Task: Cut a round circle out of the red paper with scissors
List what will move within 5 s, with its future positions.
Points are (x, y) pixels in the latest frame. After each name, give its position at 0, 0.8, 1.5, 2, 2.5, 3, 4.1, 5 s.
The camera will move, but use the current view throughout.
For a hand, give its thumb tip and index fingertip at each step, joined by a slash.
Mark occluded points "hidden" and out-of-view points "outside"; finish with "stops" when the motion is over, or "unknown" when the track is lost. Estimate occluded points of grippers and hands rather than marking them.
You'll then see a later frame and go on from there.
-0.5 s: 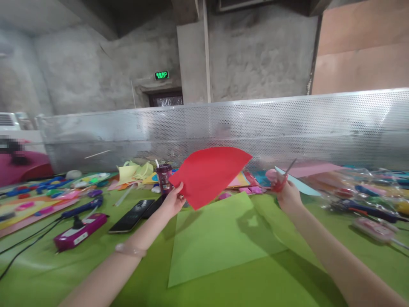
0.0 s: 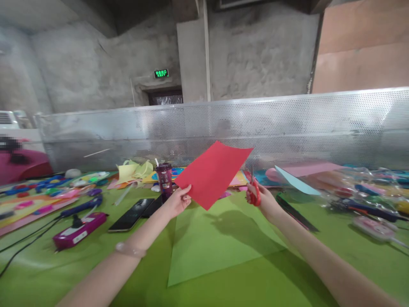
red paper sheet: (213, 173) (221, 199) (223, 183) (213, 176) (214, 176) (213, 175) (216, 172) (219, 175)
red-handled scissors: (252, 185) (256, 194) (260, 193) (256, 190) (255, 195) (257, 190) (251, 195) (251, 195)
left hand: (192, 186)/(186, 187) (201, 201)/(204, 202) (199, 192)/(202, 189) (194, 187)/(195, 183) (195, 188)/(195, 184) (195, 188)/(195, 184) (197, 188)/(196, 184) (199, 189)/(199, 187)
right hand: (248, 183)/(250, 188) (247, 190)/(250, 189) (251, 186)/(255, 188) (253, 197)/(257, 197) (251, 204)/(254, 201) (250, 197)/(253, 197) (245, 193)/(244, 196) (243, 195)/(244, 198)

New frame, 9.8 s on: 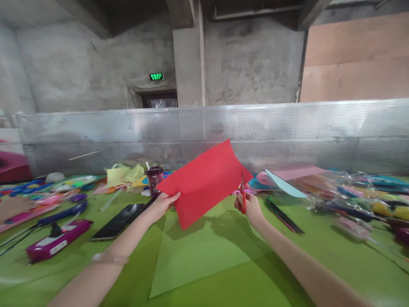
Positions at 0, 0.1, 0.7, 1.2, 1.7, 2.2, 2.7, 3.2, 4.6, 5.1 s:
red paper sheet: (204, 182) (203, 183) (202, 185) (201, 185) (201, 186) (201, 183) (197, 183) (197, 182) (196, 186) (196, 190)
left hand: (181, 192)/(181, 186) (181, 192)/(182, 186) (179, 192)/(180, 186) (178, 193)/(180, 186) (177, 192)/(179, 187) (176, 189)/(178, 186) (172, 182)/(171, 180) (172, 182)/(171, 179) (171, 184)/(172, 182) (171, 184)/(171, 183)

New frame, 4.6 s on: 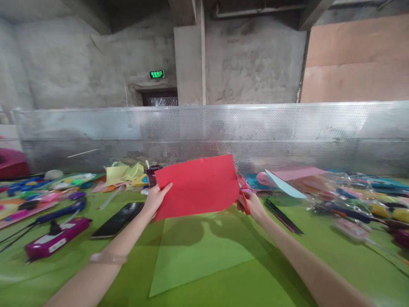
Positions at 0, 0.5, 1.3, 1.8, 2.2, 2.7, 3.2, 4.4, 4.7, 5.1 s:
red paper sheet: (197, 186) (196, 189) (195, 194) (194, 198) (194, 203) (194, 208) (192, 217) (192, 216) (192, 220) (192, 222)
red-handled scissors: (242, 194) (243, 195) (241, 197) (241, 199) (240, 199) (241, 203) (239, 206) (241, 205) (241, 207) (240, 209)
left hand: (171, 183)/(172, 181) (171, 184)/(171, 182) (171, 186)/(171, 185) (170, 188)/(171, 187) (171, 189)/(172, 189) (172, 191)/(173, 190) (174, 194)/(175, 194) (172, 194)/(174, 195) stops
right hand: (234, 194)/(238, 202) (234, 194)/(238, 203) (234, 198)/(238, 206) (233, 201)/(239, 208) (234, 203)/(238, 209) (234, 206)/(239, 210) (234, 211)/(239, 217) (238, 211)/(241, 215) (239, 215)/(240, 217) (239, 215)/(243, 219)

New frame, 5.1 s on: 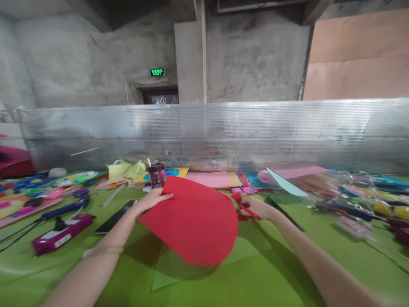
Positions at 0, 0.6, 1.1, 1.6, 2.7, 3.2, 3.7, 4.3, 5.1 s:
red paper sheet: (194, 219) (193, 223) (194, 228) (193, 236) (193, 247) (192, 250) (192, 253) (194, 255) (194, 258)
red-handled scissors: (242, 206) (241, 209) (240, 212) (238, 215) (235, 219) (232, 221) (230, 225) (227, 227) (225, 229)
left hand: (174, 194)/(175, 195) (174, 196)/(177, 198) (175, 199)/(178, 199) (175, 201)/(178, 201) (177, 203)/(181, 205) (179, 206)/(181, 208) (180, 209)/(181, 211) (181, 210)/(183, 211) (183, 211)/(186, 211)
right hand: (240, 212)/(244, 217) (238, 215)/(243, 218) (238, 219)/(243, 220) (238, 220)/(244, 223) (240, 224)/(243, 224) (239, 228)/(242, 227) (236, 231)/(241, 231) (234, 233)/(239, 231) (231, 236)/(235, 232)

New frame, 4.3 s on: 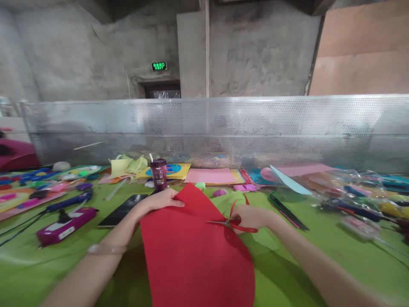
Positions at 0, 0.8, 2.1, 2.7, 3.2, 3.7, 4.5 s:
red paper sheet: (197, 252) (197, 254) (209, 198) (209, 207) (211, 201) (210, 210) (203, 222)
red-handled scissors: (231, 224) (229, 226) (242, 200) (243, 199) (242, 201) (243, 203) (244, 205)
left hand: (184, 206)/(186, 207) (186, 207)/(189, 207) (193, 191)/(190, 169) (194, 194)/(199, 179) (195, 195)/(199, 180) (195, 198)/(200, 180) (190, 202)/(199, 184)
right hand: (238, 231)/(243, 229) (235, 234)/(239, 230) (240, 205)/(243, 211) (239, 205)/(241, 212) (236, 206)/(234, 210) unknown

